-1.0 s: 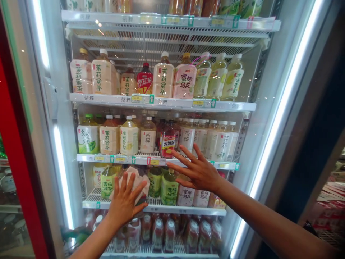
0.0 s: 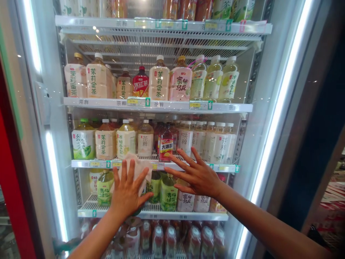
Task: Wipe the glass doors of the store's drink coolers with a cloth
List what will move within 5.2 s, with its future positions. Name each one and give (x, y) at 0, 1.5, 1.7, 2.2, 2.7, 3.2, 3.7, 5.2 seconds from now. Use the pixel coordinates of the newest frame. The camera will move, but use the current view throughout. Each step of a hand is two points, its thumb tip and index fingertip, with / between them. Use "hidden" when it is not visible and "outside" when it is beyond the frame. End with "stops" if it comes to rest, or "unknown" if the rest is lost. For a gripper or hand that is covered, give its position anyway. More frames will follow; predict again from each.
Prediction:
white wiping cloth: (135, 173) (121, 144) (120, 161) (118, 142) (118, 129) (113, 134) (114, 162) (146, 142)
left hand: (153, 193)/(147, 169) (143, 159)/(132, 136) (144, 178)/(138, 160) (149, 167)/(138, 136) (142, 150)/(142, 126) (132, 156)/(132, 135) (128, 177)/(127, 157) (154, 161)/(162, 142)

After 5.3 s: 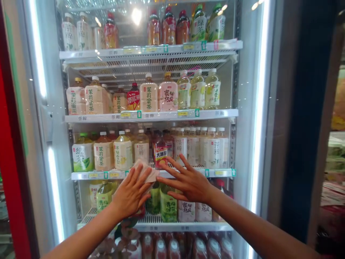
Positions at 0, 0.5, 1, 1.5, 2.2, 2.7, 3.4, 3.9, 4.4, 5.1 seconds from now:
white wiping cloth: (141, 176) (167, 152) (168, 132) (167, 147) (160, 175) (159, 191) (147, 195) (126, 241) (133, 228) (129, 183)
left hand: (150, 193)/(155, 174) (174, 175)/(180, 157) (175, 152)/(184, 133) (173, 171)/(180, 152) (165, 196)/(167, 183) (164, 207)/(166, 193) (151, 206)/(154, 189) (106, 233)/(100, 218) (111, 215)/(101, 200) (108, 218)/(101, 202)
right hand: (168, 193)/(156, 176) (198, 171)/(207, 150) stops

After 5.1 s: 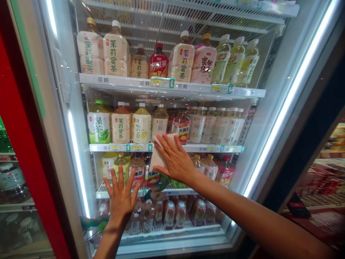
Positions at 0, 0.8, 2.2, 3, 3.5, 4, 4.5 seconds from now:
white wiping cloth: (164, 153) (164, 184) (185, 158) (152, 189) (156, 189) (153, 180) (161, 158)
left hand: (137, 185)/(134, 170) (136, 185)/(133, 170) (153, 189)/(159, 173) (128, 179)/(123, 164) unknown
right hand: (152, 169)/(152, 143) (156, 195)/(155, 174) (176, 162)/(190, 143) (148, 207)/(138, 186) (157, 210)/(143, 189) (153, 199)/(140, 178) (158, 180)/(149, 153)

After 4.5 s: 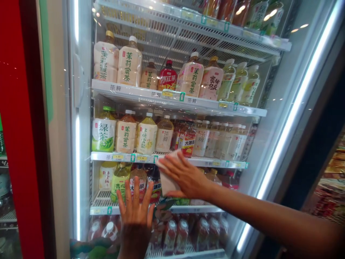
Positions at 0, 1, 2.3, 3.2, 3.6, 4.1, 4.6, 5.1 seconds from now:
white wiping cloth: (171, 172) (194, 167) (177, 189) (167, 196) (171, 170) (180, 170) (199, 177) (214, 182)
left hand: (155, 202)/(152, 183) (163, 201)/(161, 183) (151, 200)/(148, 182) (141, 198)/(143, 180) (144, 197)/(144, 179) (145, 198)/(145, 179) (157, 199)/(158, 181) (158, 198)/(163, 181)
right hand: (167, 196)/(158, 166) (185, 189)/(182, 157) (162, 201)/(175, 177) (157, 201)/(169, 181) (162, 173)/(175, 152) (172, 173)/(187, 155) (190, 180)/(206, 163) (206, 181)/(225, 169)

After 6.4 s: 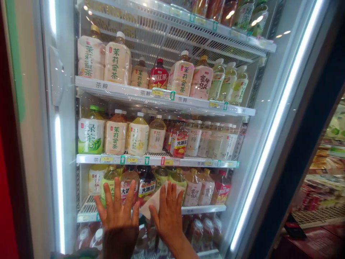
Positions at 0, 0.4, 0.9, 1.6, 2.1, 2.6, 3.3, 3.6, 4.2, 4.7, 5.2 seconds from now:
white wiping cloth: (162, 201) (152, 173) (150, 173) (158, 182) (164, 193) (164, 187) (161, 173) (161, 185) (178, 206) (188, 211) (195, 209)
left hand: (134, 201)/(133, 183) (125, 199)/(121, 181) (126, 199)/(121, 182) (134, 198)/(130, 181) (129, 200)/(127, 181) (129, 198)/(128, 181) (127, 200)/(127, 182) (128, 198)/(129, 181) (144, 200)/(148, 182) (149, 198)/(156, 182) (153, 200)/(159, 183)
right hand: (154, 200)/(163, 184) (144, 177)/(155, 158) (140, 179)/(149, 158) (148, 194)/(156, 175) (156, 198)/(155, 184) (156, 197)/(162, 180) (158, 178)/(163, 163) (160, 190)/(162, 177) (177, 206)/(180, 193) (188, 211)/(194, 198) (194, 210)/(204, 196)

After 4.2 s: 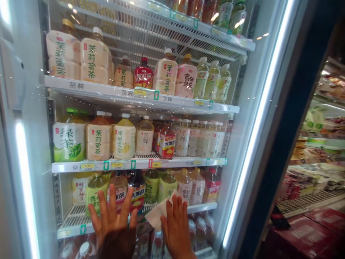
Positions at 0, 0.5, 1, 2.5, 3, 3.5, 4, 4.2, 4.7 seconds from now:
white wiping cloth: (166, 211) (177, 215) (184, 212) (115, 191) (131, 187) (158, 185) (184, 149) (177, 196) (172, 212)
left hand: (129, 208)/(130, 190) (134, 206)/(139, 189) (138, 207)/(142, 191) (95, 217)/(87, 195) (115, 212)/(110, 192) (132, 213)/(131, 194) (157, 170)/(167, 151) (156, 181)/(162, 165) (155, 184)/(161, 168)
right hand: (165, 211)/(167, 197) (177, 214)/(182, 201) (183, 212)/(192, 198) (105, 205)/(105, 184) (126, 198)/(131, 179) (155, 192)/(164, 175) (175, 158)/(192, 139) (170, 201)/(174, 185) (173, 218)/(163, 206)

